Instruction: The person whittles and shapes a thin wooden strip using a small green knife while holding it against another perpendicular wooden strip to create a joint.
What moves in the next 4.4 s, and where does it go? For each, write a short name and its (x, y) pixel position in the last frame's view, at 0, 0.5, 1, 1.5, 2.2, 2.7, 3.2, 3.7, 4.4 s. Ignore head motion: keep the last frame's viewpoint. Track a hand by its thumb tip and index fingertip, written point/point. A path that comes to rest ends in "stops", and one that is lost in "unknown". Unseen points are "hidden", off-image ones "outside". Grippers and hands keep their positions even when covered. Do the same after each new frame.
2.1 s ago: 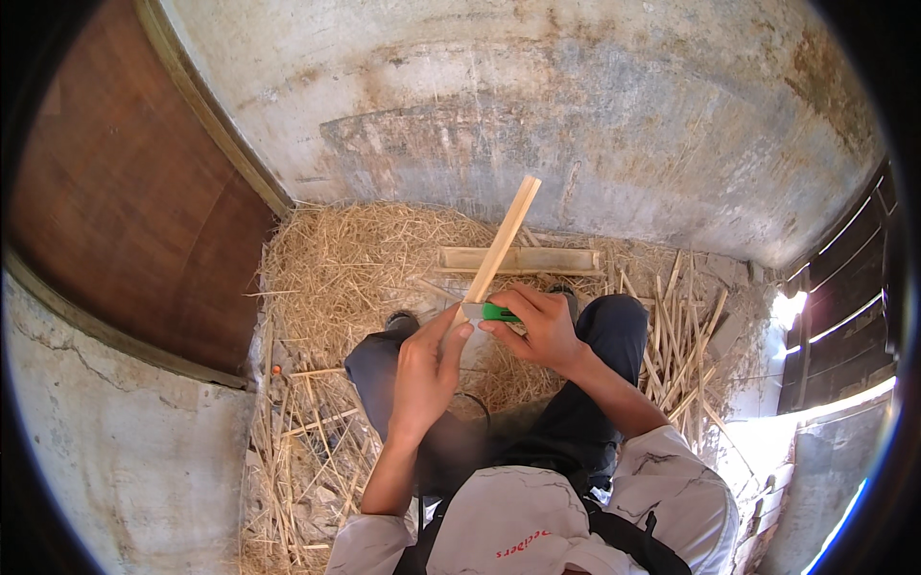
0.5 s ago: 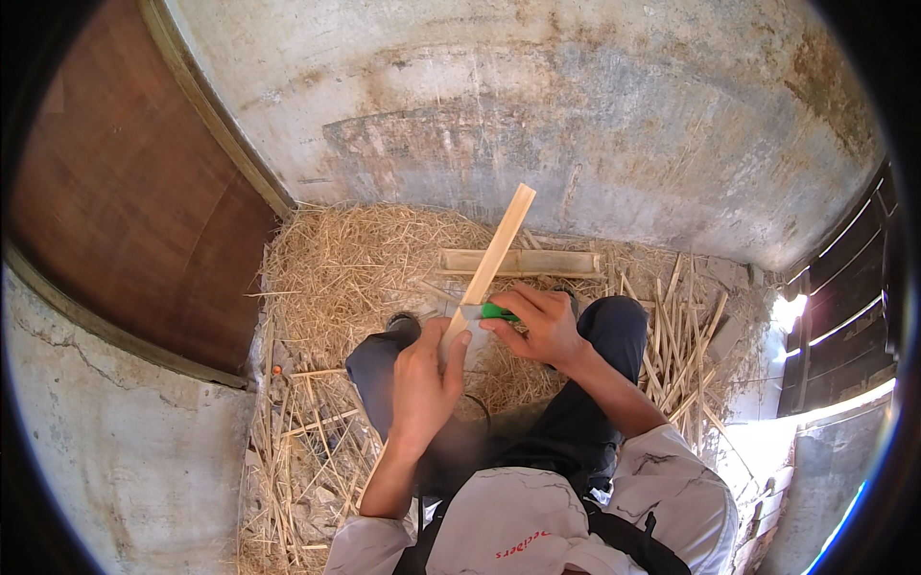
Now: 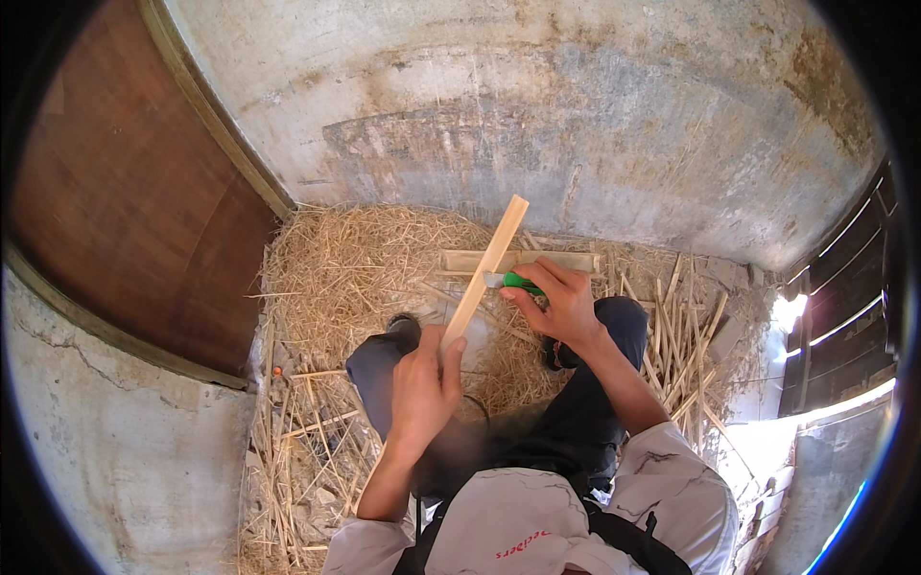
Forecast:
thin bamboo strip: (456, 328) (449, 326) (475, 302) (474, 300) (462, 332) (450, 342) (463, 322) (462, 323) (450, 342)
green utility knife: (522, 283) (545, 268) (492, 319) (490, 316) (542, 261) (596, 209) (498, 307) (496, 306) (581, 225)
left hand: (460, 342)/(452, 341) (447, 343)/(447, 349) (456, 331)/(468, 354) (456, 335)/(462, 358) (454, 342)/(457, 364) (443, 354)/(447, 375) (456, 335)/(458, 355) (456, 338)/(457, 351) (444, 353)/(448, 372)
right hand: (505, 291)/(516, 274) (524, 273)/(535, 260) (476, 331)/(487, 312) (478, 326)/(488, 306) (517, 268)/(528, 255) (577, 207)/(582, 206) (483, 321)/(496, 299) (482, 319)/(493, 298) (561, 225)/(566, 223)

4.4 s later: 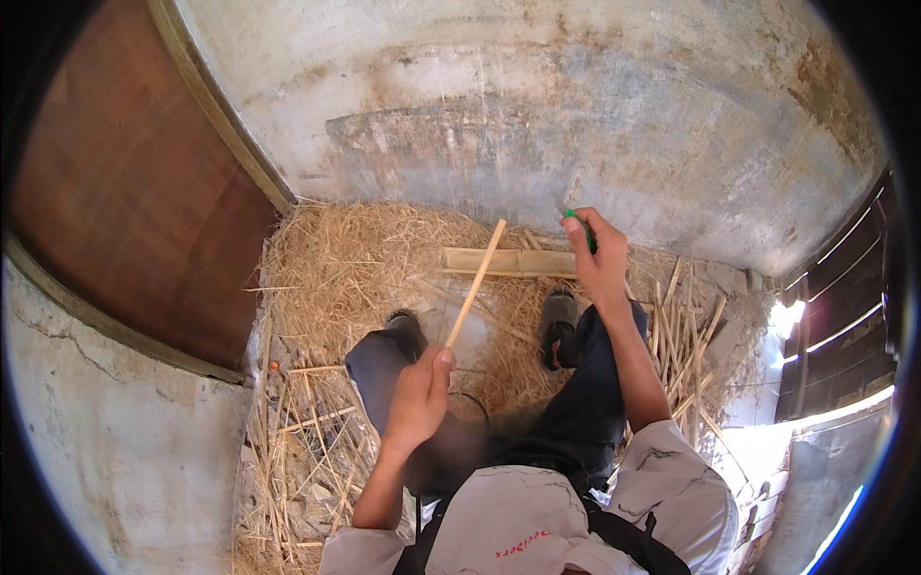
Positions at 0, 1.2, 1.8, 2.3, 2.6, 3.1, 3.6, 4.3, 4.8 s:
thin bamboo strip: (450, 339) (462, 313) (451, 335) (476, 299) (464, 319) (451, 340) (458, 326) (444, 358) (449, 271)
green utility knife: (583, 226) (501, 301) (572, 242) (494, 312) (501, 299) (591, 222) (501, 302) (592, 208) (566, 210)
left hand: (445, 351)/(448, 370) (463, 327)/(458, 334) (455, 346)/(450, 354) (460, 335)/(458, 347) (458, 335)/(454, 348) (450, 352)/(444, 367) (465, 335)/(455, 343) (451, 360)/(441, 367) (457, 277)/(447, 261)
right hand: (563, 225)/(568, 223) (485, 314)/(498, 292) (552, 241)/(561, 232) (480, 323)/(493, 304) (486, 313)/(499, 293) (572, 217)/(578, 214) (485, 313)/(497, 294) (576, 206)/(581, 204) (533, 199)/(528, 198)

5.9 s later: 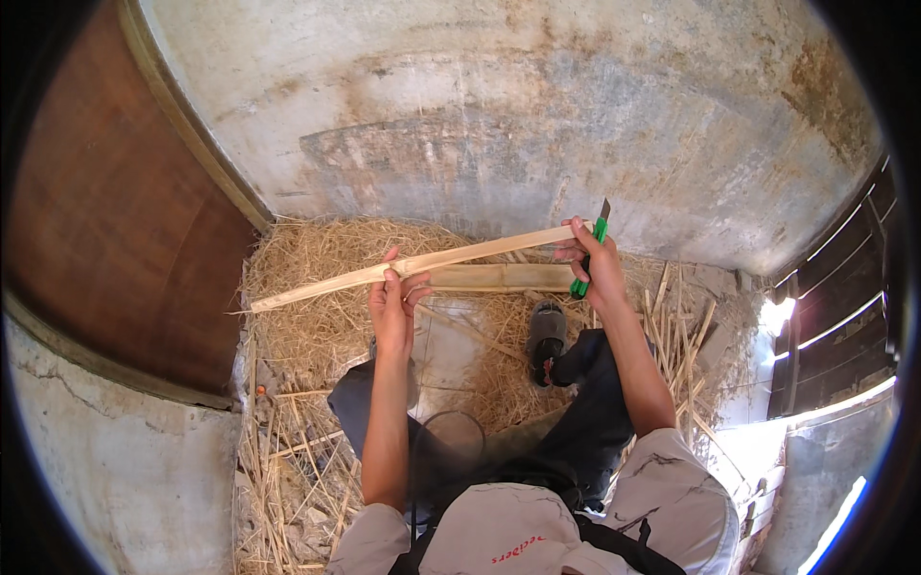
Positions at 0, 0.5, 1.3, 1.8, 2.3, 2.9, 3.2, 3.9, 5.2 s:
thin bamboo strip: (420, 263) (435, 266) (472, 266) (535, 236) (488, 262) (479, 255) (457, 247) stops
green utility knife: (596, 241) (600, 240) (633, 239) (591, 186) (537, 189) (520, 203) (501, 214) (473, 255) (474, 259)
left hand: (388, 270)/(396, 251) (402, 279)/(409, 260) (456, 310)/(461, 307) (464, 331)/(446, 308) (488, 286)/(495, 275) (485, 275)/(498, 280) (455, 264)/(474, 268) (440, 266)/(453, 276) (449, 268)/(454, 278)
right hand: (578, 217)/(565, 224) (581, 220)/(570, 218) (605, 213)/(610, 211) (552, 182)/(564, 179) (490, 192)/(498, 186) (478, 217)/(482, 204) (475, 222)/(480, 206) (458, 268)/(466, 252) (462, 271)/(466, 253)

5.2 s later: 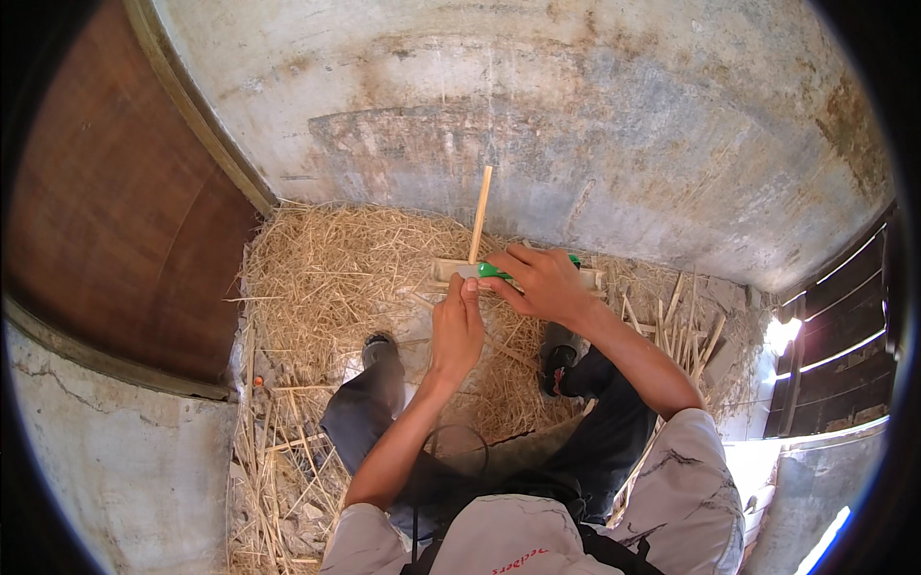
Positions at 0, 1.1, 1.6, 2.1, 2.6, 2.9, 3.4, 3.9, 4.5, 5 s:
thin bamboo strip: (473, 253) (499, 272) (477, 262) (472, 252) (473, 252) (476, 245) (477, 264) (483, 273) (473, 273) (507, 292)
green utility knife: (499, 272) (585, 174) (530, 242) (503, 266) (505, 263) (507, 257) (538, 215) (547, 228) (507, 259) (603, 182)
left hand: (471, 280)/(474, 289) (495, 296)/(492, 305) (483, 279)/(484, 290) (474, 277)/(474, 287) (474, 276)/(475, 288) (474, 277)/(474, 291) (478, 286)/(476, 301) (490, 286)/(491, 289) (477, 280)/(484, 280) (504, 305)/(504, 317)
right hand: (486, 284)/(491, 264) (568, 167)/(577, 164) (512, 250)/(518, 231) (490, 280)/(496, 260) (492, 277)/(498, 258) (493, 271)/(503, 253) (516, 218)/(529, 209) (530, 229)/(535, 216) (495, 272)/(502, 254) (581, 176)/(586, 173)

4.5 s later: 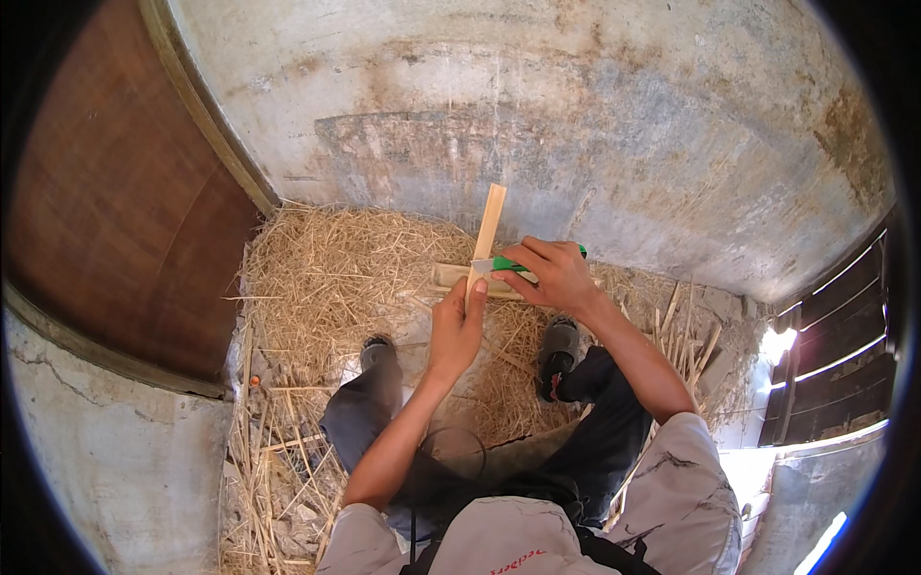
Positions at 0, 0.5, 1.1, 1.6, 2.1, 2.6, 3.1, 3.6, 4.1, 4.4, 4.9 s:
thin bamboo strip: (476, 276) (509, 296) (483, 255) (476, 273) (482, 281) (473, 264) (472, 256) (473, 268) (486, 278) (476, 269) (470, 274)
green utility knife: (511, 263) (605, 190) (507, 268) (510, 263) (607, 190) (511, 258) (501, 268) (517, 251) (596, 179) (532, 241) (503, 265)
left hand: (481, 284)/(487, 283) (507, 308)/(506, 320) (479, 283)/(477, 293) (479, 284)/(473, 298) (482, 290)/(478, 307) (464, 273)/(485, 296) (470, 280)/(472, 287) (474, 281)/(472, 294) (485, 291)/(480, 306) (477, 280)/(477, 291) (474, 278)/(471, 287)
right hand: (499, 275)/(506, 258) (584, 184)/(589, 182) (493, 279)/(500, 264) (494, 274)/(505, 259) (588, 179)/(592, 180) (497, 267)/(506, 246) (487, 280)/(495, 266) (499, 260)/(514, 245) (577, 170)/(590, 173) (513, 245)/(524, 233) (489, 274)/(501, 259)

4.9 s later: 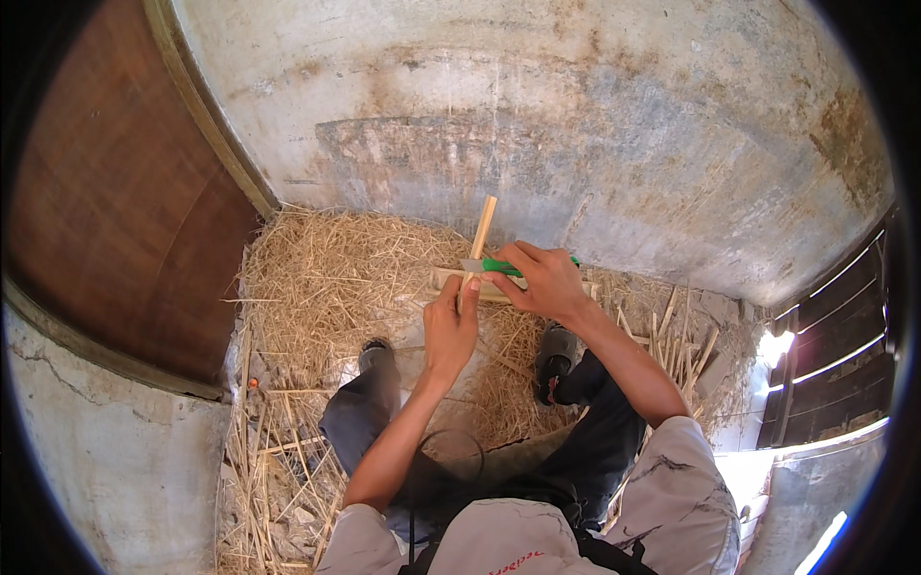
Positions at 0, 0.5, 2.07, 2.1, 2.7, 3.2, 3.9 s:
thin bamboo strip: (469, 276) (469, 276) (469, 279) (469, 279) (471, 281) (470, 279) (484, 295)
green utility knife: (502, 267) (507, 261) (510, 259) (510, 255) (554, 223) (507, 263) (607, 177)
left hand: (474, 280)/(470, 290) (475, 281)/(470, 297) (477, 284)/(472, 296) (478, 284)/(472, 296) (478, 291)/(473, 299) (480, 287)/(477, 295) (491, 302)/(485, 313)
right hand: (488, 276)/(500, 261) (492, 270)/(504, 255) (493, 271)/(505, 254) (494, 269)/(506, 252) (534, 224)/(540, 216) (493, 274)/(500, 259) (587, 177)/(595, 174)

